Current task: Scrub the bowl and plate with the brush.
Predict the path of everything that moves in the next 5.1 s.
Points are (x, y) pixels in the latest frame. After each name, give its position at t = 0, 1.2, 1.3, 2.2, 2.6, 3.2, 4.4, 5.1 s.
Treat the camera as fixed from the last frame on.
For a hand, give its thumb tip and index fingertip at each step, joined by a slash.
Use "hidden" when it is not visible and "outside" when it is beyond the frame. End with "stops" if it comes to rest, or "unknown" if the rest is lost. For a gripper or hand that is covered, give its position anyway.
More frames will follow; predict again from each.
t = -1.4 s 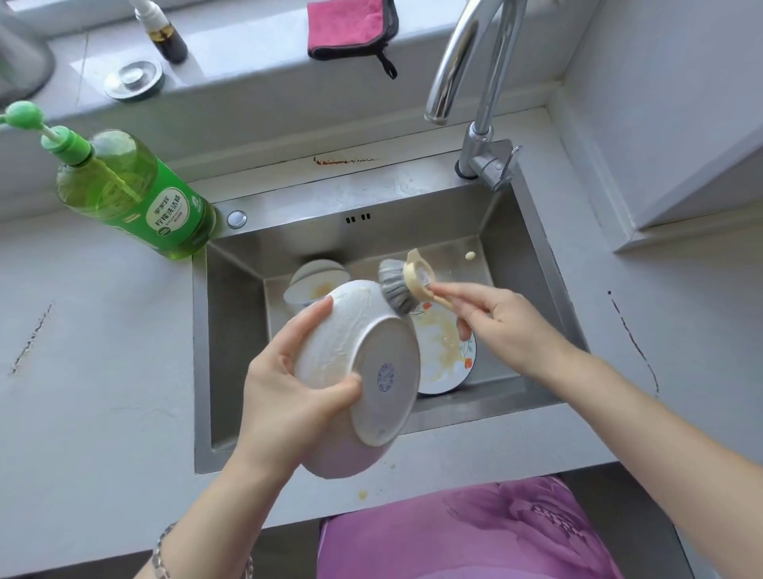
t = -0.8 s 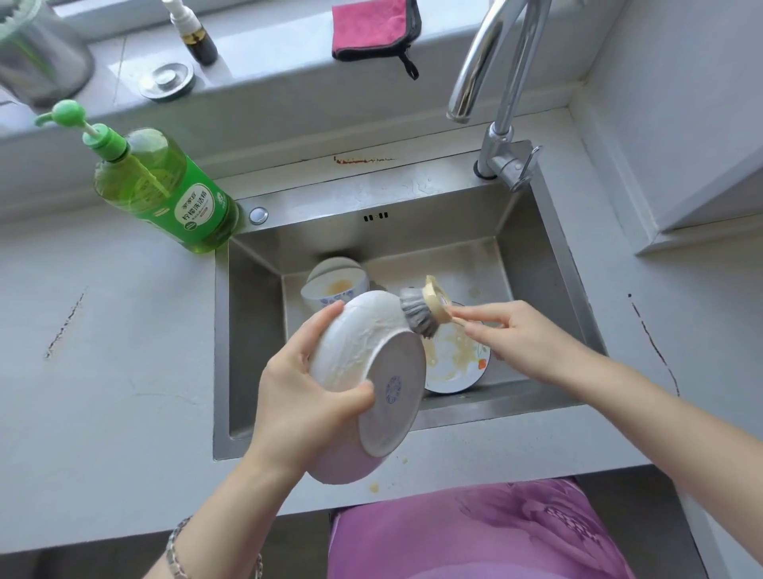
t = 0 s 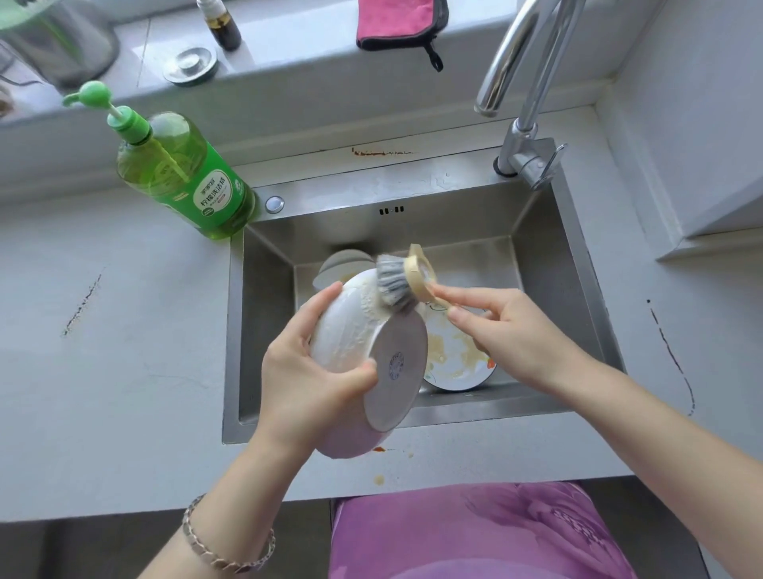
white floral deep plate: (370, 361) (319, 256) (315, 256) (315, 267) (333, 293) (345, 323) (342, 324) (410, 335)
dish brush with cream handle and grey bristles: (416, 277) (396, 307) (401, 305) (384, 331) (436, 295) (394, 337) (401, 346) (513, 269)
left hand: (375, 366)/(352, 284) (313, 243)/(235, 223) (312, 241)/(229, 220) (312, 254)/(231, 235) (319, 280)/(253, 245) (352, 312)/(299, 256) (344, 315)/(299, 260) (408, 352)/(417, 303)
right hand: (452, 310)/(429, 277) (412, 347)/(392, 321) (418, 342)/(399, 317) (403, 370)/(380, 344) (453, 333)/(440, 303) (417, 373)/(391, 350) (425, 381)/(404, 352) (488, 335)/(501, 291)

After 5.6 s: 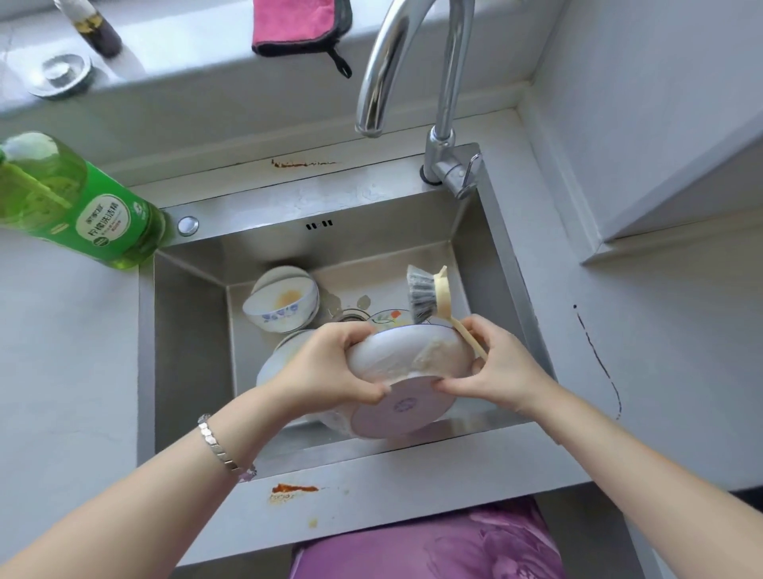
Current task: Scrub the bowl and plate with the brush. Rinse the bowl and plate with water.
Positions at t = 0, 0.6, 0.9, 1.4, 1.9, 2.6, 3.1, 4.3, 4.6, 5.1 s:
white floral deep plate: (403, 377) (414, 320) (394, 282) (379, 282) (386, 291) (381, 296) stops
dish brush with cream handle and grey bristles: (440, 295) (437, 268) (478, 280) (467, 296) (454, 307) (439, 189) (440, 171) (358, 230) (363, 218) (362, 232)
left hand: (390, 393)/(385, 368) (403, 338)/(368, 334) (384, 297)/(365, 298) (383, 311)/(377, 316) (396, 347)/(399, 338) (349, 313)/(357, 308) (339, 308)/(345, 304) (350, 211)/(359, 231) (344, 191)/(360, 219) (332, 194)/(345, 221)
right hand: (434, 390)/(441, 346) (448, 331)/(450, 297) (480, 327)/(481, 307) (472, 338)/(471, 321) (464, 344)/(460, 332) (474, 218)/(464, 167) (474, 194)/(465, 164) (383, 265)/(367, 243) (385, 250)/(367, 228) (386, 258)/(371, 241)

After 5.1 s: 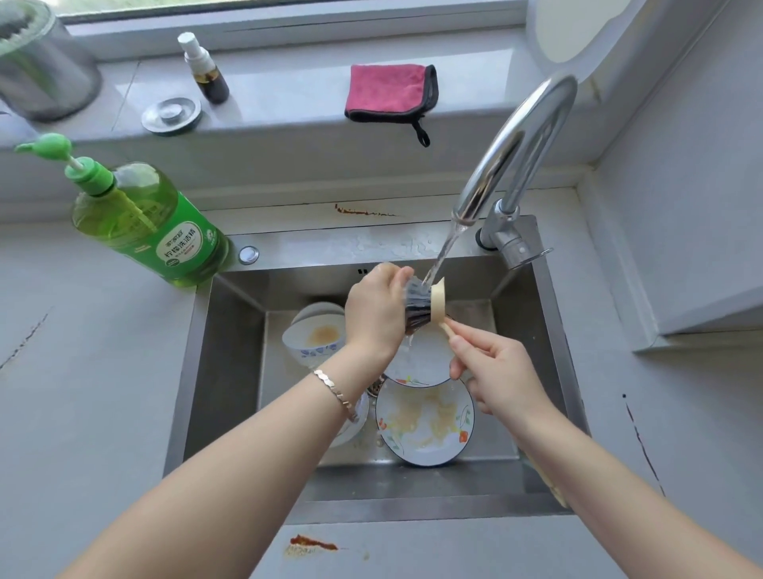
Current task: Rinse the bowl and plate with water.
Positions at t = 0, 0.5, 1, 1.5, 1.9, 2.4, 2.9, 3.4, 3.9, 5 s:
white floral deep plate: (418, 356) (418, 356) (418, 356) (418, 356) (418, 356) (418, 356) (421, 350) (400, 396) (369, 388) (408, 334)
dish brush with cream handle and grey bristles: (434, 303) (415, 298) (407, 293) (495, 385) (556, 320) (605, 310) (602, 323) stops
left hand: (405, 259)/(413, 286) (393, 262)/(417, 276) (352, 353)/(363, 357) (403, 391)/(411, 389) (422, 394)/(429, 391) (416, 402)/(423, 402) (417, 385)/(405, 374) (362, 419)/(367, 399) (311, 420)/(332, 400) (343, 374)/(362, 350)
right hand: (451, 330)/(437, 309) (424, 321)/(423, 302) (422, 321)/(422, 327) (516, 398)/(504, 391) (573, 350)/(562, 361) (595, 353)/(606, 326) (521, 396)/(507, 386) (430, 398)/(427, 369) (363, 439)/(349, 373) (470, 341)/(460, 309)

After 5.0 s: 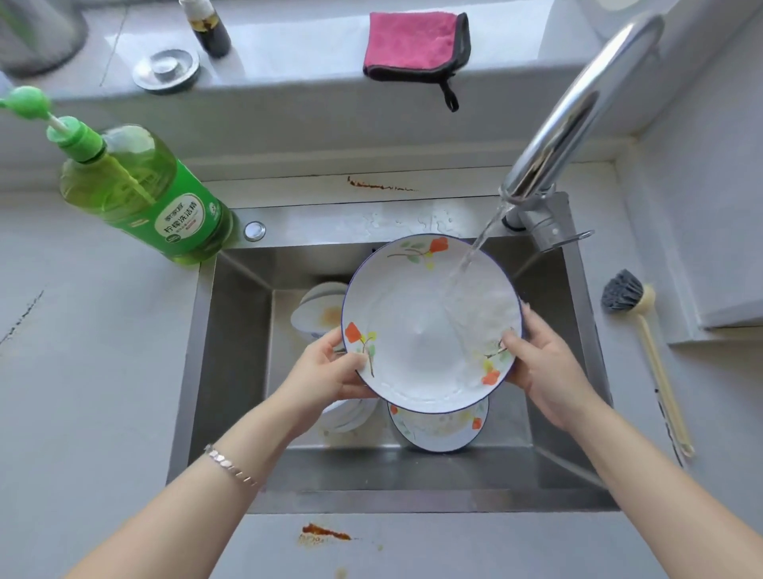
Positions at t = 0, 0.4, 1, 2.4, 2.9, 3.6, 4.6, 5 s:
white floral deep plate: (432, 324) (435, 353) (404, 347) (402, 375) (371, 341) (400, 368) (436, 363) (420, 360)
left hand: (360, 365)/(381, 340) (374, 397)/(383, 373) (356, 344)/(359, 352) (362, 370)/(348, 348) (328, 339)/(312, 326) (397, 369)/(378, 337) (370, 332)/(386, 359) (357, 371)/(367, 323)
right hand: (498, 332)/(488, 298) (503, 346)/(478, 325) (424, 406)/(431, 411) (448, 372)/(459, 339) (413, 329)/(429, 305) (355, 336)/(338, 296) (453, 393)/(486, 370) (484, 375)/(486, 347)

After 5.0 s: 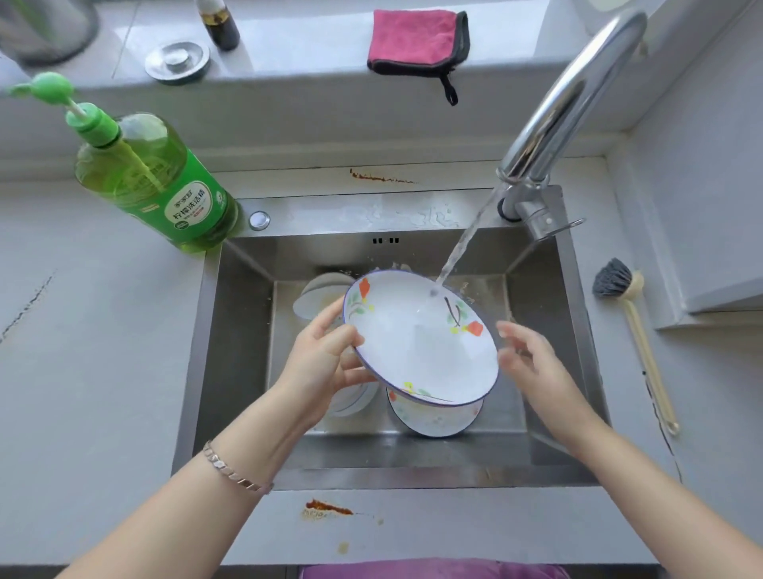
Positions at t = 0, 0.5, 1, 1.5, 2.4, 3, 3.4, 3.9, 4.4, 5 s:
white floral deep plate: (421, 338) (428, 317) (489, 366) (536, 375) (550, 359) (508, 347) (475, 338) (470, 338) hidden hidden
white floral deep plate: (435, 412) (435, 412) (435, 412) (442, 378) (476, 364) (382, 345) (356, 308) (383, 299) (442, 347) (419, 327)
left hand: (362, 346)/(371, 303) (348, 347)/(367, 294) (354, 380)/(363, 366) (409, 404)/(406, 376) (414, 398)/(412, 390) (308, 381)/(307, 372) (317, 352)/(317, 342) (323, 349)/(325, 339) (374, 371)/(374, 355) (360, 348)/(355, 334)
right hand: (482, 348)/(483, 326) (492, 353)/(475, 304) (515, 341)/(509, 305) (574, 373)/(583, 333) (583, 366)/(593, 331) (542, 352)/(553, 327) (503, 379)/(504, 358) (497, 378)/(505, 366) (499, 341)/(484, 328) (474, 318)/(459, 313)

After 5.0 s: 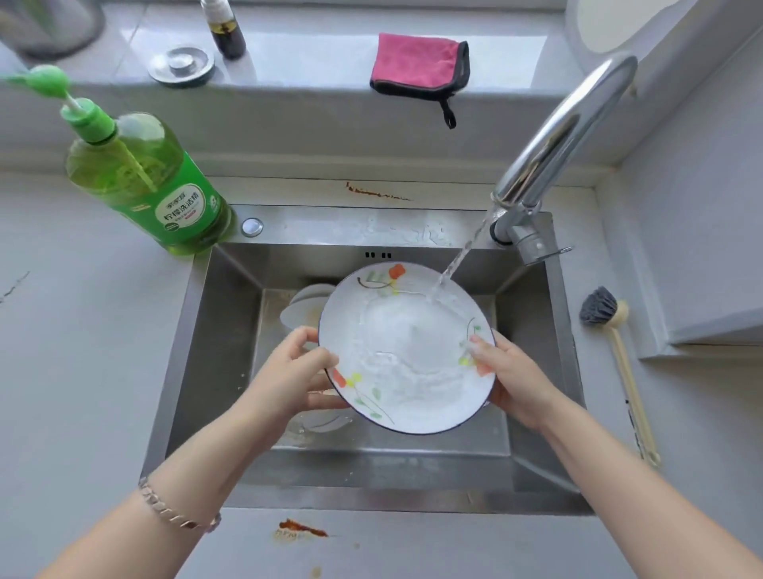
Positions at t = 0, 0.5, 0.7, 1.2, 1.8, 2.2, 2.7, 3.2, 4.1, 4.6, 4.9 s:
white floral deep plate: (407, 347) (410, 350) (391, 336) (371, 350) (439, 338) (453, 362) (351, 331) (447, 325) (405, 331) (411, 344) (413, 368)
left hand: (345, 363)/(340, 348) (338, 368)/(345, 336) (330, 352)/(337, 314) (330, 308)/(326, 310) (394, 327)/(379, 316) (429, 352)/(396, 333) (302, 325)/(288, 317) (389, 337)/(379, 315) (340, 357)/(342, 271) (272, 362)/(287, 356) (253, 391)/(269, 383)
right hand: (462, 338)/(447, 333) (468, 316)/(458, 323) (458, 341)/(461, 301) (392, 392)/(407, 400) (496, 332)/(486, 311) (499, 375)/(495, 351) (394, 316)/(401, 306) (480, 340)/(503, 304) (476, 367)/(447, 347) (476, 355)/(446, 342) (469, 347)/(460, 350)

